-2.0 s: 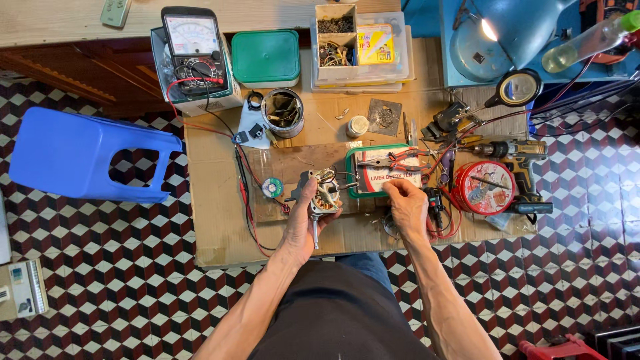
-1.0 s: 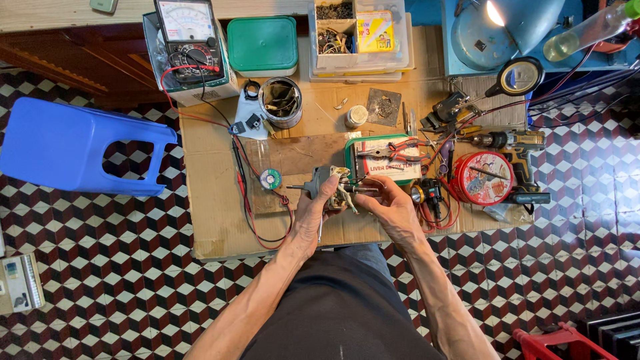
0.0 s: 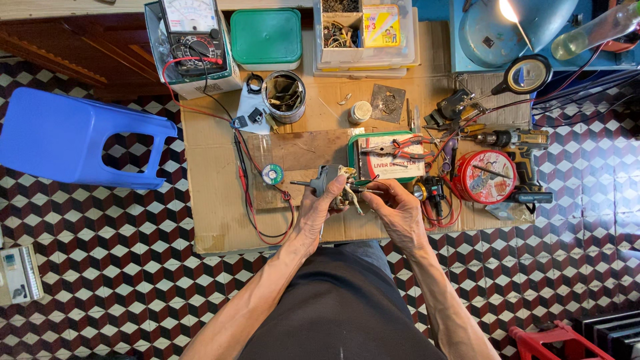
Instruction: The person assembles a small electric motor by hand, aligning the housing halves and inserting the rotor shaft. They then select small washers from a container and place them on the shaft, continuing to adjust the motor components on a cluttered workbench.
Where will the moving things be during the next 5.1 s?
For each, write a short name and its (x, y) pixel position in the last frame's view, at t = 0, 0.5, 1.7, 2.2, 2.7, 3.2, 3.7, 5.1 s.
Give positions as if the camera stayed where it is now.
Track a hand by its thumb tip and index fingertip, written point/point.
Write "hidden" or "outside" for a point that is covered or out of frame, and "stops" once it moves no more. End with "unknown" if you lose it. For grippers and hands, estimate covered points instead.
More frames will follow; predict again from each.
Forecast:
small grey electric motor with shaft and wires: (333, 185) (329, 186) (320, 185) (321, 184) (329, 186) (331, 186) (335, 185) (338, 185)
left hand: (340, 183)/(336, 178) (335, 181)/(332, 179) (319, 176)/(324, 180) (320, 175)/(326, 181) (333, 182)/(331, 178) (337, 183)/(334, 177) (346, 188)/(336, 176) (353, 193)/(331, 174)
right hand: (367, 198)/(367, 188) (379, 196)/(381, 189) (385, 184)/(391, 178) (375, 177)/(378, 166) (355, 196)/(361, 182) (358, 197)/(357, 189) (365, 199)/(363, 191) (366, 199)/(364, 195)

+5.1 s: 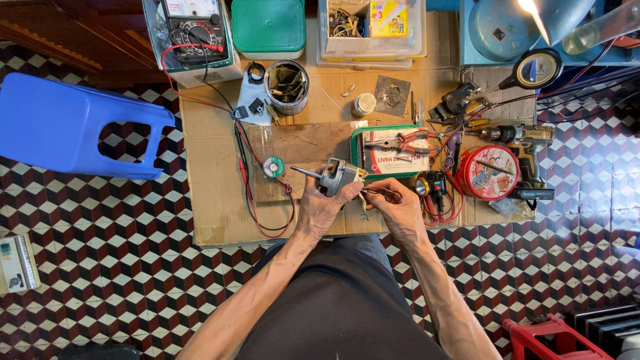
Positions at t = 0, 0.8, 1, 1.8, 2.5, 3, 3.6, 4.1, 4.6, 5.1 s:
small grey electric motor with shaft and wires: (341, 180) (336, 179) (333, 179) (307, 171) (320, 159) (330, 167) (325, 170) (325, 173) (330, 172) (331, 172)
left hand: (357, 189)/(334, 169) (350, 184)/(336, 172) (343, 181)/(328, 169) (306, 161)/(312, 164) (313, 150)/(321, 156) (330, 158)/(336, 165) (326, 159)/(331, 166) (325, 163)/(330, 168) (332, 162)/(336, 168) (332, 163)/(335, 168)
right hand: (370, 194)/(368, 190) (376, 198)/(377, 193) (392, 203)/(392, 198) (379, 102)/(384, 108) (426, 125)/(423, 121) (401, 169)/(405, 165) (385, 180)/(392, 164) (391, 178)/(391, 173) (385, 170)/(379, 164) (386, 174)/(379, 169)

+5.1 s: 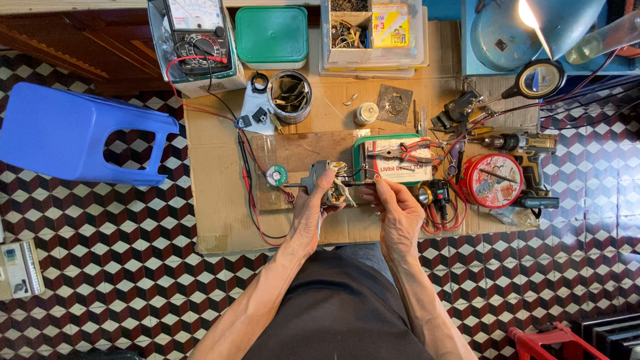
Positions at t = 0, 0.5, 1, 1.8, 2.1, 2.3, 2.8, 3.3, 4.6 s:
left hand: (327, 176)/(332, 179) (329, 177)/(332, 178) (336, 182)/(326, 172) (342, 186)/(329, 171) (324, 177)/(321, 174) (322, 176)/(323, 176) (320, 176)/(324, 180) (324, 178)/(328, 180) (326, 174)/(337, 175)
right hand: (382, 186)/(375, 180) (378, 190)/(376, 179) (379, 193)/(374, 181) (365, 200)/(363, 190) (396, 186)/(400, 177) (384, 181)/(385, 170) (383, 188)/(379, 178) (372, 190)/(373, 184) (388, 218)/(396, 198)

